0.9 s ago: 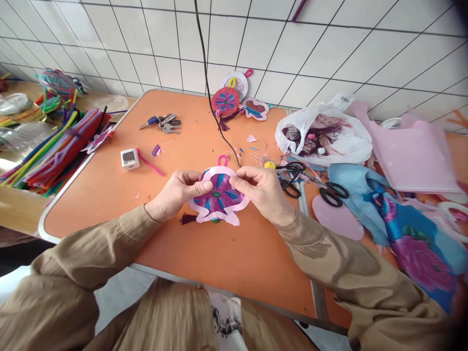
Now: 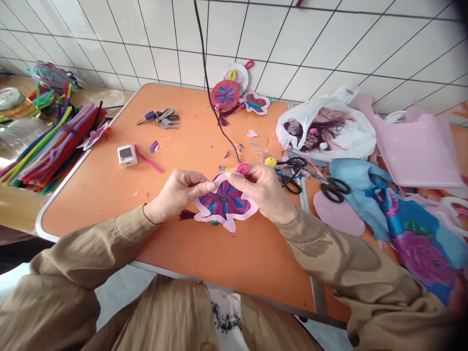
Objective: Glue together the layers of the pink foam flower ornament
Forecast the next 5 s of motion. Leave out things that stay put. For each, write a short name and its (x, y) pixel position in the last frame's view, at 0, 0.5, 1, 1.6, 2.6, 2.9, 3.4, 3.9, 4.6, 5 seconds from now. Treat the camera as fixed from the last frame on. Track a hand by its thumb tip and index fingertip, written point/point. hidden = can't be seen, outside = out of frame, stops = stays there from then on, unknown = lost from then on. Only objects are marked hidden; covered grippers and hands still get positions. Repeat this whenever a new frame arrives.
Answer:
pink foam flower ornament with tassel: (224, 200) (223, 200) (224, 203) (223, 203) (219, 210) (216, 204) (217, 203) (215, 198) stops
left hand: (221, 186)/(209, 198) (219, 180)/(206, 198) (224, 189)/(211, 197) (212, 174)/(207, 186) (222, 187)/(216, 197) (215, 180)/(209, 191) (223, 191)/(209, 190) (214, 181)/(203, 185) (217, 184)/(208, 190) (215, 179)/(210, 188)
right hand: (224, 175)/(239, 187) (225, 174)/(239, 187) (222, 179)/(227, 187) (227, 176)/(240, 188) (220, 186)/(232, 196) (224, 191)/(229, 198) (224, 186)/(236, 198) (222, 189)/(233, 196) (220, 189)/(221, 193) (223, 185)/(229, 186)

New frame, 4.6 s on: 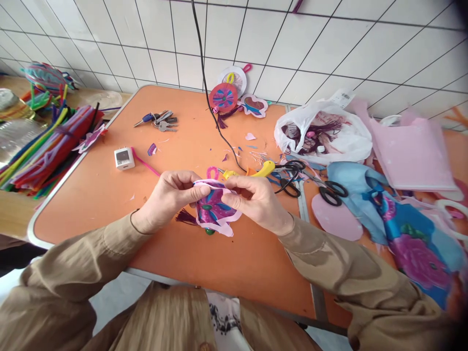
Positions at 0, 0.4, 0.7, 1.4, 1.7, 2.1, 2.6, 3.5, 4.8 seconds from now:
pink foam flower ornament with tassel: (214, 207) (214, 205) (214, 206) (213, 206) (213, 207) (214, 212) (217, 210) (220, 216) (220, 205)
left hand: (216, 190)/(206, 195) (214, 185)/(208, 193) (215, 188)/(210, 194) (210, 181)/(202, 193) (210, 180)/(202, 192) (213, 183)/(205, 198) (223, 197)/(216, 199) (227, 201)/(217, 208) (219, 196)/(207, 203)
right hand: (219, 195)/(220, 198) (222, 190)/(228, 191) (221, 190)/(226, 196) (220, 190)/(223, 193) (220, 191)/(227, 198) (219, 196)/(226, 201) (221, 190)/(226, 200) (219, 193)/(228, 201) (227, 177)/(236, 187)

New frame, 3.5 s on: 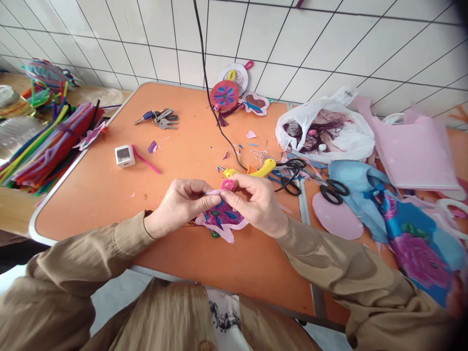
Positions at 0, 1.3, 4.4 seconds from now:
pink foam flower ornament with tassel: (220, 214) (220, 203) (210, 201)
yellow hot glue gun: (254, 174) (254, 174) (279, 160)
left hand: (228, 198)/(217, 205) (220, 193)/(207, 200) (210, 170)/(213, 171)
right hand: (220, 190)/(228, 199) (228, 175)/(237, 184) (272, 171)/(263, 161)

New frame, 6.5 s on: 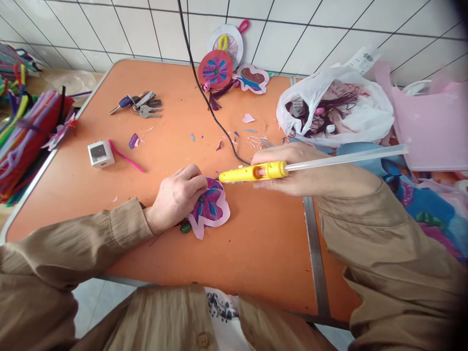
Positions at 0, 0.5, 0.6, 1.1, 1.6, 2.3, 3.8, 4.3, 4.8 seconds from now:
yellow hot glue gun: (254, 173) (248, 176) (248, 176) (253, 177) (246, 177) (244, 177) (246, 175) (282, 158) (245, 169)
right hand: (250, 179)/(269, 178) (245, 186)/(263, 180) (245, 186)/(264, 180) (251, 186)/(270, 182) (245, 185)/(264, 182) (245, 186)/(262, 184) (245, 183)/(263, 181) (271, 163)/(272, 158) (268, 166)/(243, 161)

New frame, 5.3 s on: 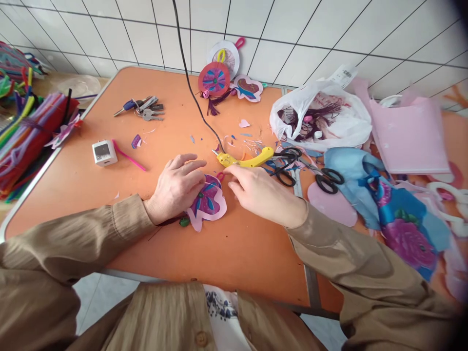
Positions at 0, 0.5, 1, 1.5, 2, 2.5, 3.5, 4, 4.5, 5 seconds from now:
left hand: (202, 178)/(202, 185) (194, 179)/(192, 182) (203, 178)/(192, 181) (211, 181)/(194, 179) (211, 181)/(194, 180) (210, 183)/(193, 179) (209, 185)/(199, 190) (205, 185)/(198, 191) (212, 173)/(193, 192) (214, 179)/(191, 194)
right hand: (232, 181)/(223, 181) (215, 178)/(214, 187) (207, 181)/(208, 185) (208, 180)/(213, 187) (208, 180)/(215, 191) (209, 183)/(215, 192) (210, 177)/(220, 188) (212, 177)/(221, 186) (214, 170)/(222, 179) (212, 174)/(215, 175)

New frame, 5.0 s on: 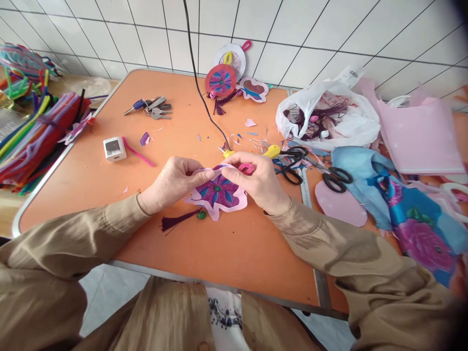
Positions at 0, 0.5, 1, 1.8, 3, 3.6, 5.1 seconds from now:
pink foam flower ornament with tassel: (218, 191) (219, 192) (219, 188) (219, 187) (216, 200) (217, 202) (223, 241)
left hand: (222, 173)/(198, 188) (220, 175)/(203, 191) (217, 170)/(201, 188) (218, 172)/(203, 187) (211, 183)/(203, 195) (210, 185)/(203, 196) (218, 215)/(211, 223)
right hand: (220, 168)/(222, 170) (220, 169)/(223, 175) (222, 164)/(228, 175) (226, 164)/(225, 158) (219, 178)/(217, 183) (219, 182)/(213, 192) (220, 216)/(221, 225)

